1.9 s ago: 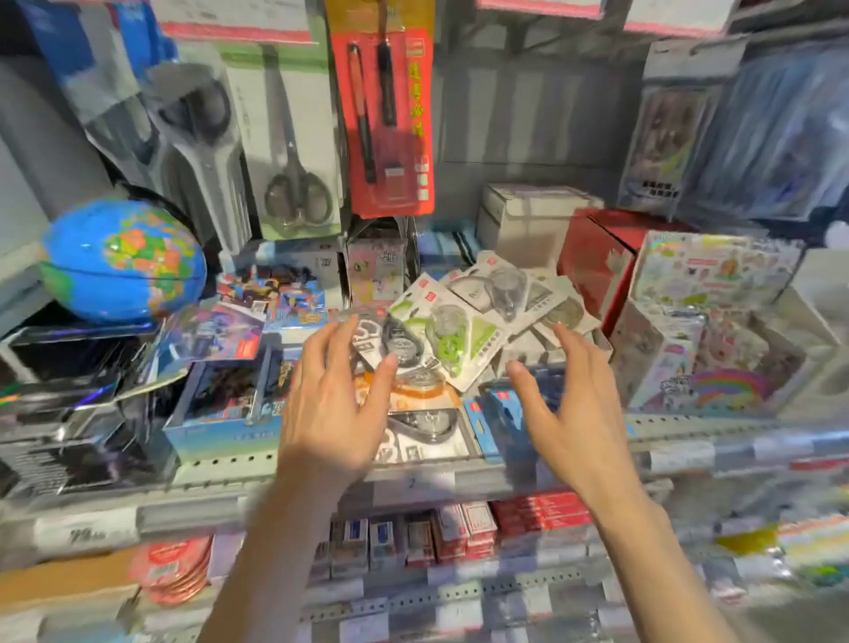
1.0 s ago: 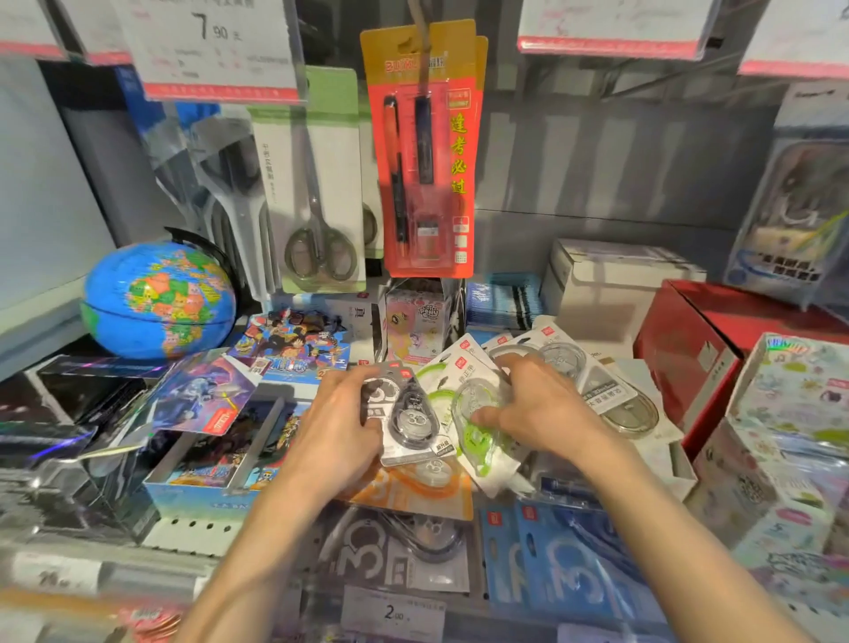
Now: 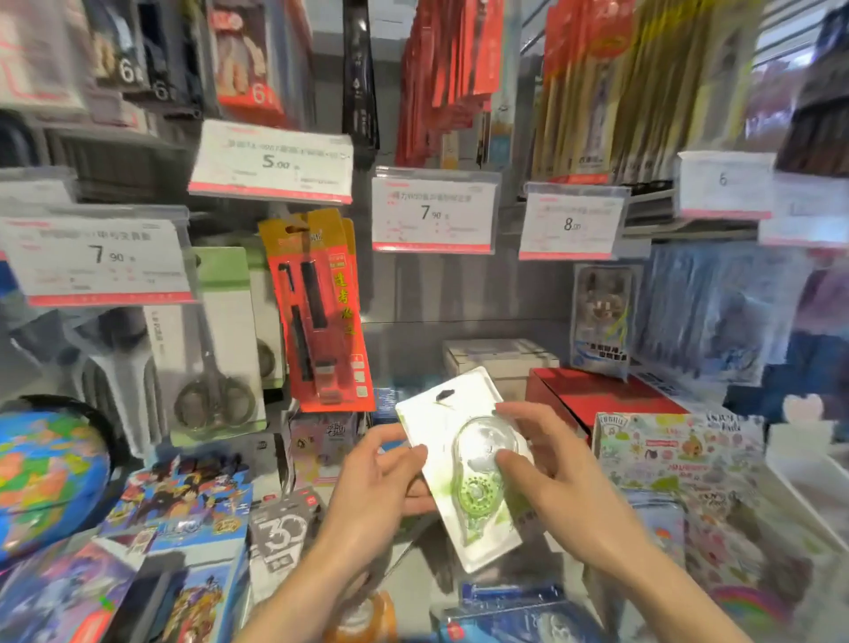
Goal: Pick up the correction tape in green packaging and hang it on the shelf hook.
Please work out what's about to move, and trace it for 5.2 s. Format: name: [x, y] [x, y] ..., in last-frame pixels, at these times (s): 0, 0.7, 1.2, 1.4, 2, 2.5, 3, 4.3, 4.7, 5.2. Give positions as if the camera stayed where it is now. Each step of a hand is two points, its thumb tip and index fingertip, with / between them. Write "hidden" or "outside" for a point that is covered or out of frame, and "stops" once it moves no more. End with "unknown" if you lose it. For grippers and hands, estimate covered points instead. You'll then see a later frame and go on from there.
green correction tape pack: [467, 467] [740, 353] [746, 338] [747, 332] [718, 293] [617, 277] [587, 289] stops
green correction tape pack: [380, 507] [380, 507] [380, 507] [380, 507] [380, 507] [380, 507] [380, 507] [374, 515] [371, 509] [430, 492]
6.00 price tag: [726, 184] [726, 184] [726, 184] [722, 184] [716, 180] [689, 187] [680, 184] stops
left hand: [423, 450]/[425, 438] [685, 345]/[674, 336] [679, 239]/[691, 175] [678, 216]/[685, 182] [713, 193]/[706, 168] [689, 215]/[692, 183] [615, 296]/[612, 249] [343, 563]/[322, 533] [340, 556]/[321, 527] [363, 481]/[330, 455]
right hand: [497, 449]/[495, 406] [726, 412]/[771, 312] [722, 392]/[780, 293] [722, 383]/[788, 284] [691, 335]/[768, 243] [595, 317]/[653, 254] [600, 340]/[643, 292] [357, 511]/[391, 465] [351, 502]/[372, 452] [431, 475]/[440, 441]

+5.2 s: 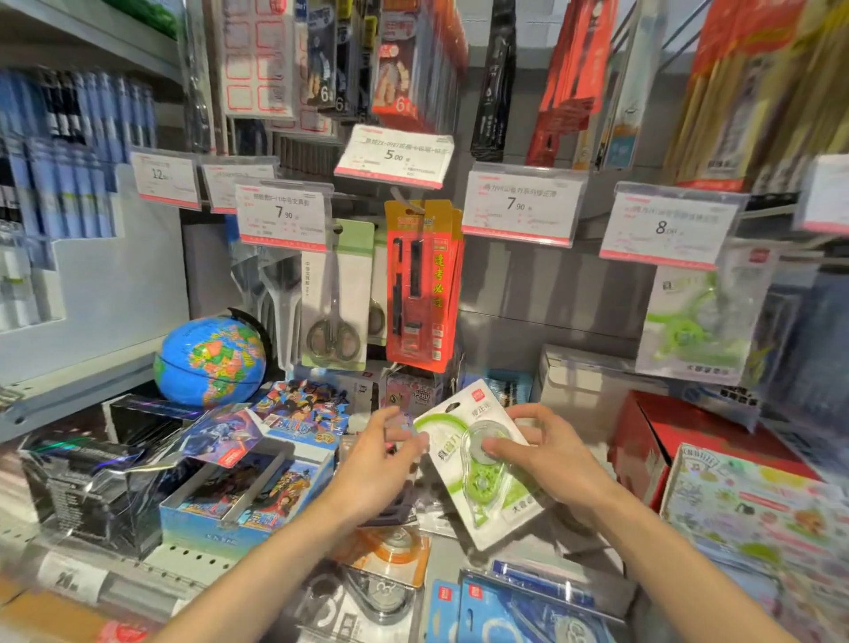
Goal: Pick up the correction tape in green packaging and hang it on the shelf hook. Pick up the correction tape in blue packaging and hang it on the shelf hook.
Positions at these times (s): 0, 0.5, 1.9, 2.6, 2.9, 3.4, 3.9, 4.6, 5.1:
green correction tape pack: [480, 461] [594, 462] [832, 338] [759, 310] [715, 299] stops
blue correction tape pack: [544, 583] [544, 583] [544, 583] [544, 583] [544, 583] [544, 583] [548, 588] [554, 502] [522, 447]
6.00 price tag: [825, 194] [825, 194] outside outside stops
left hand: [425, 430]/[406, 405] [535, 415]/[540, 391] outside/[844, 173] [814, 220]/[827, 185] [789, 230]/[821, 191] [616, 369]/[622, 324] [401, 531]/[394, 495] [448, 484]/[445, 485] [518, 438]/[525, 447]
right hand: [484, 446]/[502, 422] [594, 473]/[619, 410] [788, 372]/outside [741, 336]/outside [685, 321]/[791, 290] [696, 392]/[765, 338] [494, 587]/[500, 546] [545, 474]/[551, 498] [549, 476]/[543, 448]

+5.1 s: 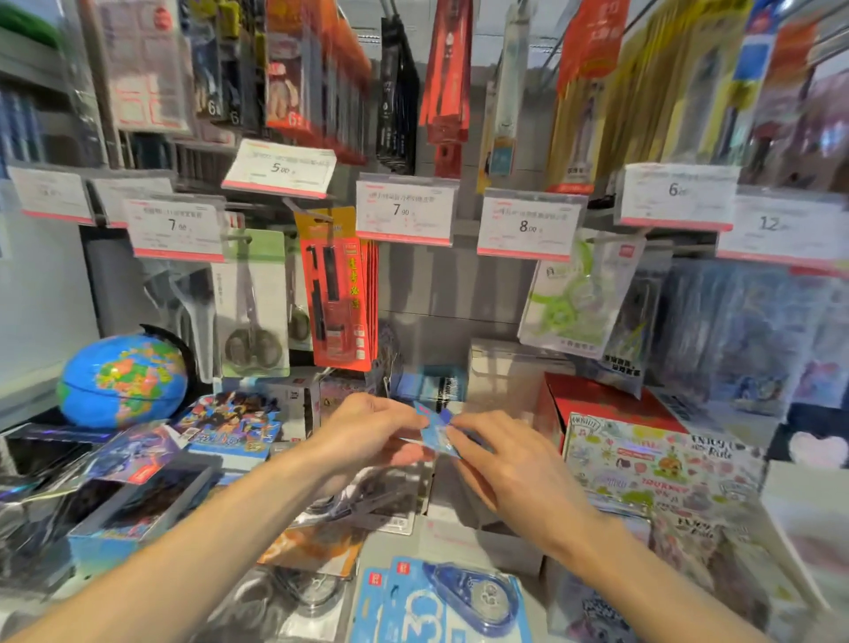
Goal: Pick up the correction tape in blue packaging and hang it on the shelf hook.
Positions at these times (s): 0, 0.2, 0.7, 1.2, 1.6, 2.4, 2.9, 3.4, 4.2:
blue correction tape pack: [438, 432] [455, 429] [475, 397] [567, 339] [569, 317] [516, 288] [499, 293] [489, 291] [489, 291]
blue correction tape pack: [454, 601] [454, 601] [454, 601] [454, 601] [454, 601] [454, 601] [454, 601] [454, 601] [456, 580]
8.00 price tag: [529, 225] [529, 225] [529, 225] [529, 225] [545, 207] [550, 201] [535, 217] [529, 226] [529, 226]
left hand: [428, 423]/[435, 431] [410, 421]/[416, 411] [425, 361]/[438, 352] [476, 258]/[484, 202] [498, 218]/[496, 201] [510, 208]/[494, 197] [491, 238]/[493, 208] [429, 491]/[428, 457] [405, 534]/[407, 499]
right hand: [456, 454]/[452, 430] [457, 466]/[464, 401] [477, 437]/[498, 353] [561, 374]/[612, 324] [563, 349]/[617, 293] [507, 309]/[568, 275] [479, 303]/[537, 298] [481, 475]/[498, 464] [481, 601]/[477, 538]

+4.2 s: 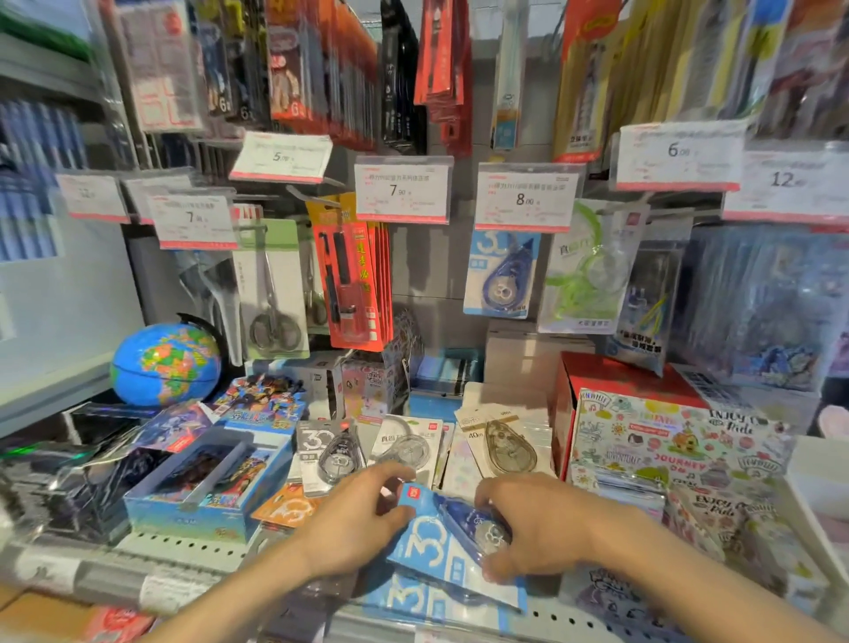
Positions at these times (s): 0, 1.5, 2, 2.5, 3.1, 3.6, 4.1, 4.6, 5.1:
blue correction tape pack: [458, 544] [364, 357] [557, 339] [568, 304] [521, 259] [501, 260] [488, 267] stops
blue correction tape pack: [431, 599] [431, 599] [431, 599] [431, 599] [431, 599] [431, 599] [431, 599] [431, 599] [430, 551]
8.00 price tag: [527, 199] [527, 199] [527, 199] [540, 178] [543, 174] [539, 178] [530, 198] stops
left hand: [416, 503]/[418, 472] [360, 322]/[379, 299] [455, 258]/[467, 213] [483, 194]/[479, 169] [483, 184]/[481, 163] [476, 191]/[474, 169] [454, 246]/[454, 213] [353, 516]/[368, 488] [351, 502]/[373, 460]
right hand: [486, 567]/[486, 509] [412, 407]/[428, 350] [564, 392]/[605, 342] [565, 355]/[625, 306] [508, 292]/[576, 259] [478, 287]/[541, 276] [478, 325]/[536, 310] [432, 550]/[444, 512] [449, 564]/[447, 513]

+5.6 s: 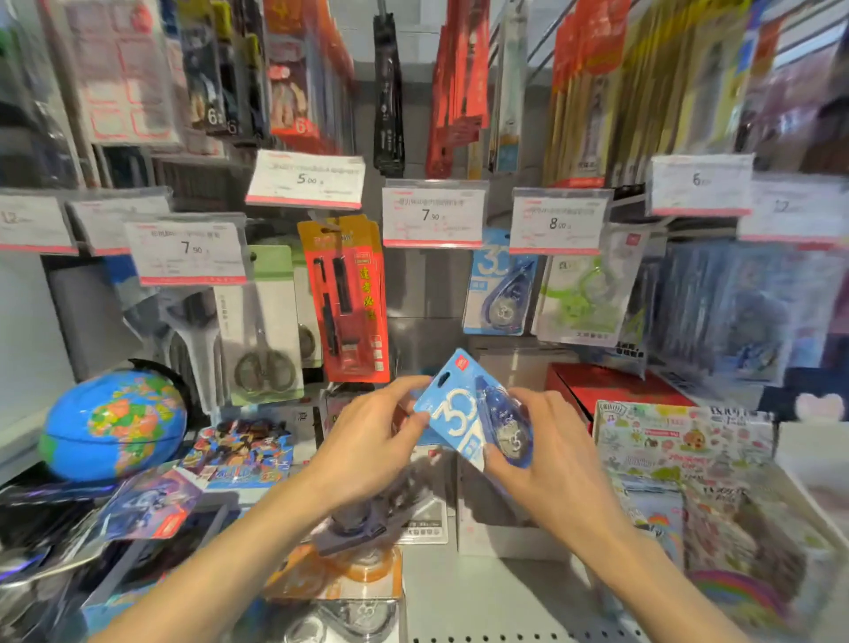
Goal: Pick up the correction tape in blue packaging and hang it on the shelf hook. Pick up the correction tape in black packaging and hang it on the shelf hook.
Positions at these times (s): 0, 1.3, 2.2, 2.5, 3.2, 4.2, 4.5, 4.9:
blue correction tape pack: [475, 414] [578, 299] [518, 291] [509, 289] stops
black correction tape pack: [352, 520] [352, 520] [352, 520] [352, 520] [341, 504] [355, 464] [392, 460] [473, 420]
8.00 price tag: [558, 223] [582, 196] [571, 209] [559, 223] stops
left hand: [427, 409]/[441, 379] [543, 197]/[527, 188] [532, 227]/[520, 209] [496, 272]/[491, 243] [316, 506]/[321, 463] [337, 465]/[332, 412] [367, 452]/[362, 404] [429, 419]/[414, 371]
right hand: [487, 447]/[503, 396] [583, 328]/[628, 283] [503, 302]/[553, 291] [508, 323]/[557, 320] [370, 490]/[381, 508] [379, 478]/[395, 450] [415, 470]/[425, 439] [462, 458]/[476, 386]

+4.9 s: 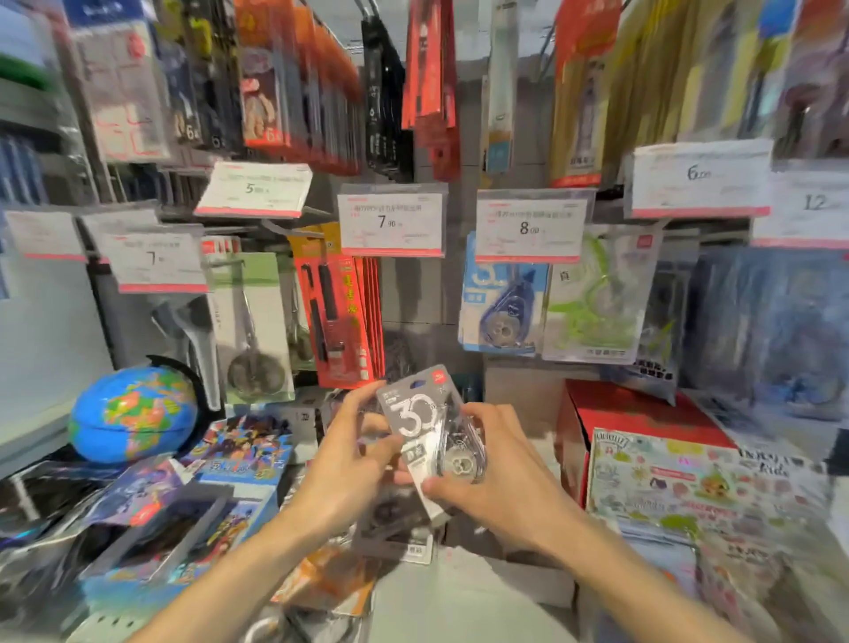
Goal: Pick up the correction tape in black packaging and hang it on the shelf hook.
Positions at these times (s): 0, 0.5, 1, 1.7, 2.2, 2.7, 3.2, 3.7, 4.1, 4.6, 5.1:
black correction tape pack: [435, 440] [450, 359] [467, 337] [422, 310] [411, 297] [416, 292] stops
black correction tape pack: hidden [304, 507] [304, 507] [304, 507] [304, 507] [304, 507] [304, 507] [304, 507] [313, 484] [349, 460] [402, 469]
7.90 price tag: [391, 221] [391, 221] [391, 221] [397, 193] [398, 199] [401, 215] stops
left hand: [400, 433]/[390, 382] [384, 360]/[379, 289] [345, 257]/[367, 192] [345, 194]/[346, 177] [348, 204]/[344, 189] [351, 231]/[350, 210] [313, 422]/[322, 384] [333, 510]/[314, 477] [331, 495]/[317, 449] [377, 494]/[356, 434] [370, 434]/[350, 396]
right hand: [424, 480]/[454, 402] [443, 408]/[481, 326] [454, 386]/[502, 308] [411, 354]/[467, 276] [392, 322]/[459, 256] [393, 326]/[451, 278] [411, 404]/[436, 373] [415, 507]/[405, 494] [405, 486]/[401, 468] [387, 458]/[383, 450] [451, 454]/[430, 443]

